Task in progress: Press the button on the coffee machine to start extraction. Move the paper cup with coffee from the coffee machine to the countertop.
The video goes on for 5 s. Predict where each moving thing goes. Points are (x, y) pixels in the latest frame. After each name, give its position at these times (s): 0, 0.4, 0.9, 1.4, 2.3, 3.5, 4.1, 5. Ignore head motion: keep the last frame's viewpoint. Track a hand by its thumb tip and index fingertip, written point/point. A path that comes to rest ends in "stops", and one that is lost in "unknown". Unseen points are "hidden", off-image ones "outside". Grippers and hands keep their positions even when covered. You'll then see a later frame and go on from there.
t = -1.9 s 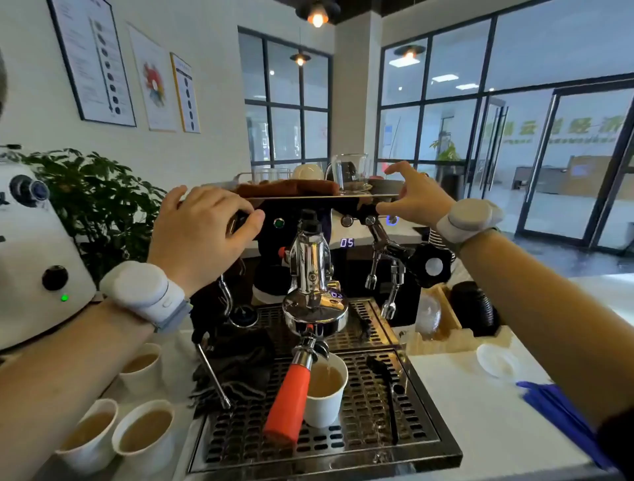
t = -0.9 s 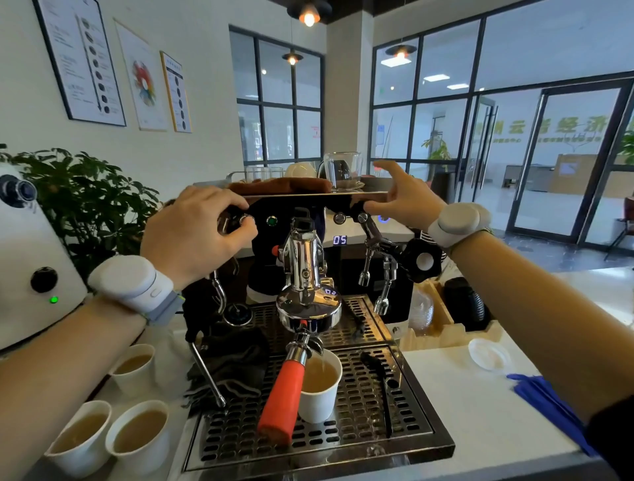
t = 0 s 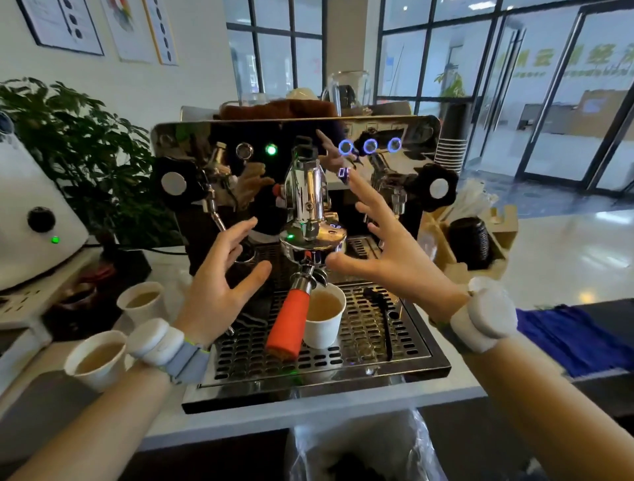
white paper cup of amber coffee: (323, 316) (323, 316) (324, 313) (321, 320) (478, 360) outside (598, 229) (537, 220)
left hand: (268, 263)/(256, 221) (292, 328)/(277, 276) (311, 327)/(306, 298) (294, 316)/(302, 310) (477, 391)/(442, 333) outside/(620, 244) (605, 240)/(581, 221) (547, 224)/(523, 212)
right hand: (325, 258)/(352, 170) (328, 334)/(352, 254) (322, 338)/(324, 290) (318, 343)/(322, 296) (478, 387)/(482, 329) outside (599, 246)/(596, 223) (538, 231)/(532, 214)

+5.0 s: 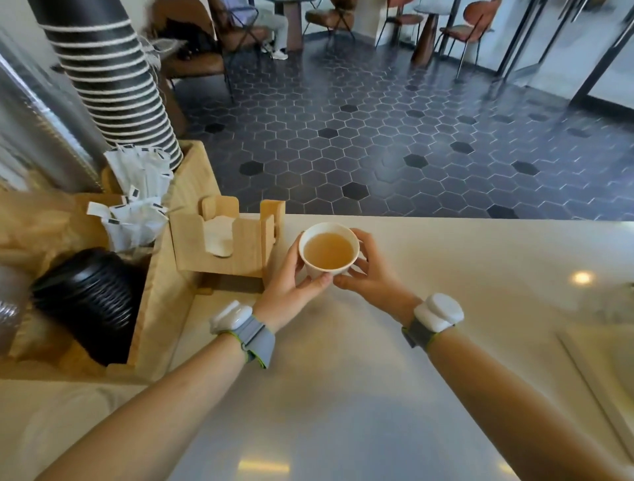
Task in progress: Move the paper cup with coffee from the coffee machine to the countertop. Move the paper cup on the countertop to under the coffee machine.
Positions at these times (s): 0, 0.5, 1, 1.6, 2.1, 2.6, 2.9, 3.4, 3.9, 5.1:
left hand: (332, 270)/(312, 230) (339, 259)/(318, 228) (343, 267)/(313, 228) (227, 360)/(183, 252) unknown
right hand: (329, 275)/(341, 233) (332, 263)/(343, 225) (341, 268)/(364, 217) (283, 336)/(315, 212) outside unknown

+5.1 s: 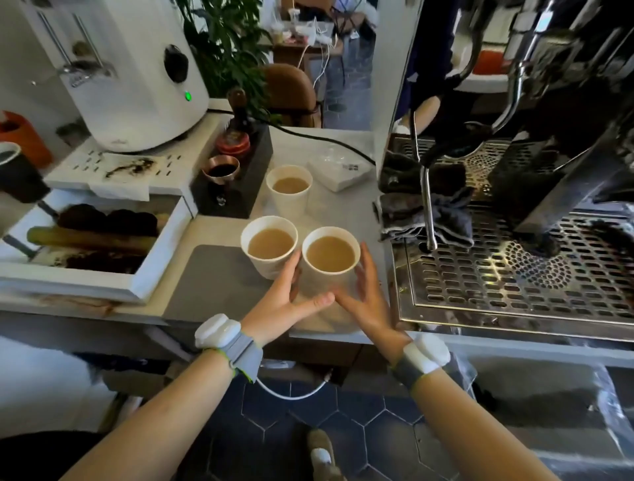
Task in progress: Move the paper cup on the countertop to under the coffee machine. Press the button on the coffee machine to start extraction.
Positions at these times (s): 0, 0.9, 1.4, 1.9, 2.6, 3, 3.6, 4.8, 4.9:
white paper cup of brown coffee: (331, 260) (329, 276) (334, 313) (450, 324) (622, 264) (622, 261) outside stops
left hand: (333, 298)/(304, 242) (333, 299)/(314, 255) (338, 341)/(311, 268) (454, 346)/(415, 262) (622, 286)/(561, 220) unknown
right hand: (327, 291)/(358, 245) (326, 300)/(349, 260) (329, 339)/(355, 280) (438, 342)/(477, 281) (595, 283)/(618, 229) (589, 280)/(601, 231) outside unknown

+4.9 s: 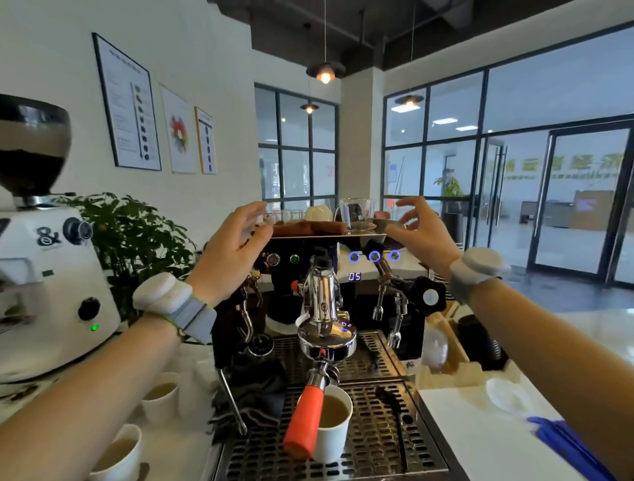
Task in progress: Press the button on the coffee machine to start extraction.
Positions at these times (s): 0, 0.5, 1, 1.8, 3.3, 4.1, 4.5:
left hand: (269, 226)/(267, 201) (268, 235)/(266, 214) (268, 235)/(264, 219) (268, 235)/(264, 221) (266, 234)/(263, 221) (267, 235)/(263, 219) (278, 266)/(274, 239)
right hand: (386, 224)/(395, 202) (393, 266)/(401, 244) (392, 253)/(408, 245) (392, 248)/(408, 239) (391, 248)/(406, 235) (369, 235)/(376, 237) (347, 252)/(352, 234)

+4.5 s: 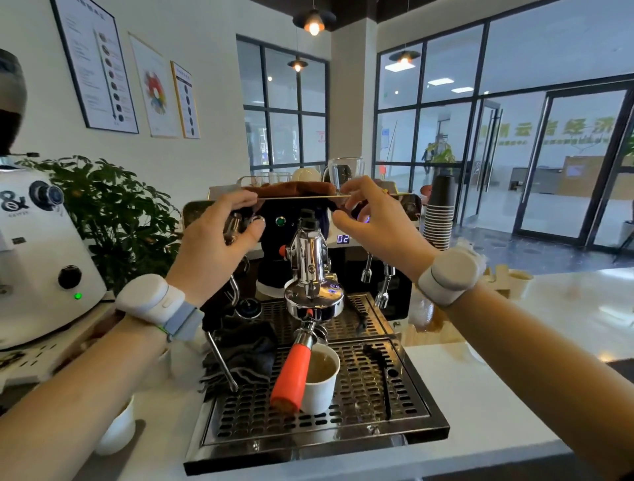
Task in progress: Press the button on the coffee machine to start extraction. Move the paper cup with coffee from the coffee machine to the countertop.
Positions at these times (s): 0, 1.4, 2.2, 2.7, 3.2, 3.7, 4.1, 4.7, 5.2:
white paper cup of brown coffee: (318, 378) (320, 373) (321, 375) (328, 387) (428, 392) (578, 392) outside outside (615, 292)
left hand: (260, 225)/(255, 196) (318, 408)/(314, 366) unknown
right hand: (333, 211)/(339, 192) (315, 404)/(320, 358) (312, 397)/(320, 353) (323, 409)/(332, 361) (422, 413)/(423, 365) (570, 411)/(558, 361) outside/(627, 351) outside (615, 307)/(612, 286)

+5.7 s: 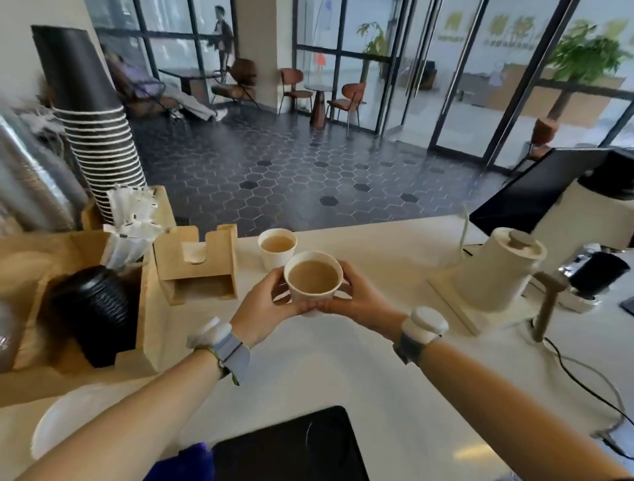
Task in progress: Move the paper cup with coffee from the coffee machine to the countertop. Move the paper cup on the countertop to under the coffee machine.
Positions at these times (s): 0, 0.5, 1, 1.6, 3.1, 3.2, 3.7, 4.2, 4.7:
white paper cup of brown coffee: (313, 281) (334, 251) (335, 242) (338, 242) (336, 244) (336, 244) (336, 244) hidden hidden
left hand: (315, 302)/(301, 267) (340, 270)/(320, 244) (341, 256)/(322, 237) (346, 251)/(325, 236) (215, 289)/(177, 252) (153, 327)/(110, 276) unknown
right hand: (312, 302)/(320, 261) (339, 270)/(337, 238) (344, 259)/(339, 232) (347, 258)/(339, 233) (234, 279)/(234, 222) (182, 304)/(181, 237) outside unknown

